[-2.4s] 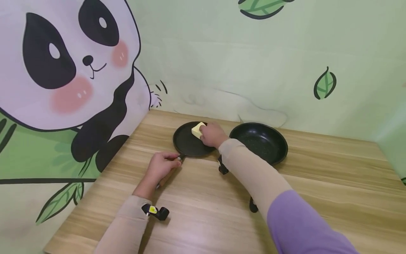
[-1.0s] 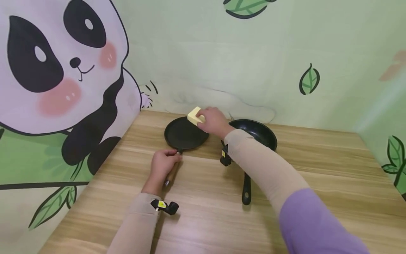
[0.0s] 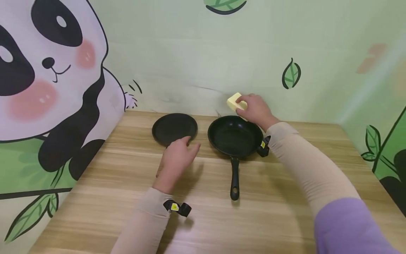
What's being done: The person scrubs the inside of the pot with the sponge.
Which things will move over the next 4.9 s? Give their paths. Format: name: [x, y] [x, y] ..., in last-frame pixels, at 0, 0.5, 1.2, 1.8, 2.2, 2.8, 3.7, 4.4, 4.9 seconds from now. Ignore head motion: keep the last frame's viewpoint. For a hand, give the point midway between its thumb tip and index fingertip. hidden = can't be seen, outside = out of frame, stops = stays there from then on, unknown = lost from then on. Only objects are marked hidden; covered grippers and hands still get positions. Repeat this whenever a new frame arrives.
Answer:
yellow sponge: [236, 102] [253, 116] [251, 138] [249, 141] [250, 141] [249, 141] [249, 142] [249, 142] [248, 149]
left hand: [193, 140] [218, 152] [233, 165] stops
right hand: [232, 108] [248, 119] [249, 139] [248, 142] [248, 142] [248, 142] [247, 142] [247, 142] [246, 145]

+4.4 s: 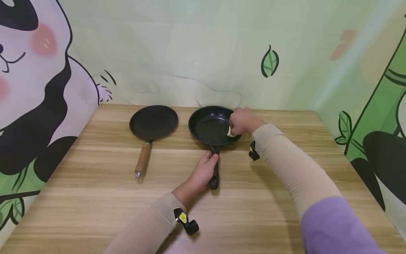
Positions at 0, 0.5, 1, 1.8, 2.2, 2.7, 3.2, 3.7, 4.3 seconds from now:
yellow sponge: [231, 132] [230, 138] [222, 140] [204, 137] [222, 138] [228, 133] [228, 125] [225, 117] [220, 114]
right hand: [229, 132] [228, 135] [218, 136] [204, 135] [219, 136] [227, 130] [225, 125] [221, 116] [217, 115]

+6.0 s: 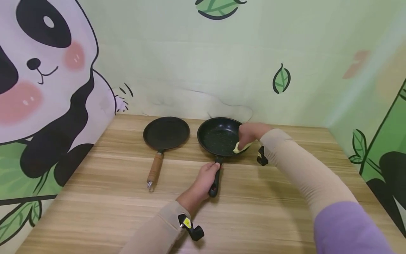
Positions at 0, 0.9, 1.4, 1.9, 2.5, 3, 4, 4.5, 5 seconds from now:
yellow sponge: [240, 148] [211, 146] [203, 132] [207, 140] [235, 154] [240, 146] [232, 130] [226, 127] [220, 127]
left hand: [217, 162] [217, 162] [217, 162] [213, 161] [208, 162] stops
right hand: [237, 145] [207, 142] [203, 131] [204, 136] [229, 150] [237, 143] [228, 128] [224, 126] [217, 127]

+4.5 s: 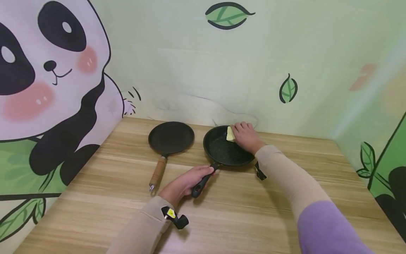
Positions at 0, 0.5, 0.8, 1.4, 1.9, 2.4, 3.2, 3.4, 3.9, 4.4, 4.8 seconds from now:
yellow sponge: [231, 134] [225, 134] [217, 136] [219, 135] [231, 135] [241, 136] [245, 145] [241, 149] [219, 153] [207, 144] [206, 135]
right hand: [229, 132] [222, 133] [216, 135] [217, 134] [229, 134] [237, 136] [241, 142] [236, 146] [217, 150] [207, 142] [205, 133]

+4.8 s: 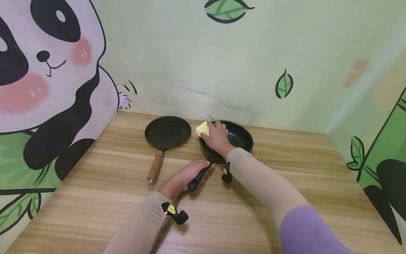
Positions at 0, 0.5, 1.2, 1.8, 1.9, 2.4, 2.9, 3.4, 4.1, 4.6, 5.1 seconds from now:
yellow sponge: [203, 130] [220, 120] [243, 126] [227, 129] [223, 132] [214, 137] [214, 148] [233, 155] [240, 147] [224, 137] [233, 140]
right hand: [203, 128] [218, 123] [240, 130] [226, 130] [222, 132] [213, 137] [212, 146] [228, 152] [238, 145] [224, 137] [232, 140]

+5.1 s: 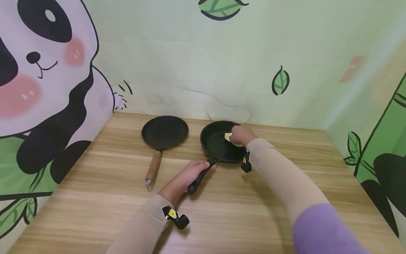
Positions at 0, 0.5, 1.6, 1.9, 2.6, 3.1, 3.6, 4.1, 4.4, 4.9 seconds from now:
yellow sponge: [230, 138] [237, 149] [219, 153] [217, 150] [217, 147] [225, 140] [223, 137] [224, 135] [219, 139] [218, 135]
right hand: [229, 138] [231, 145] [215, 149] [213, 148] [215, 146] [224, 140] [222, 138] [223, 138] [218, 140] [217, 137]

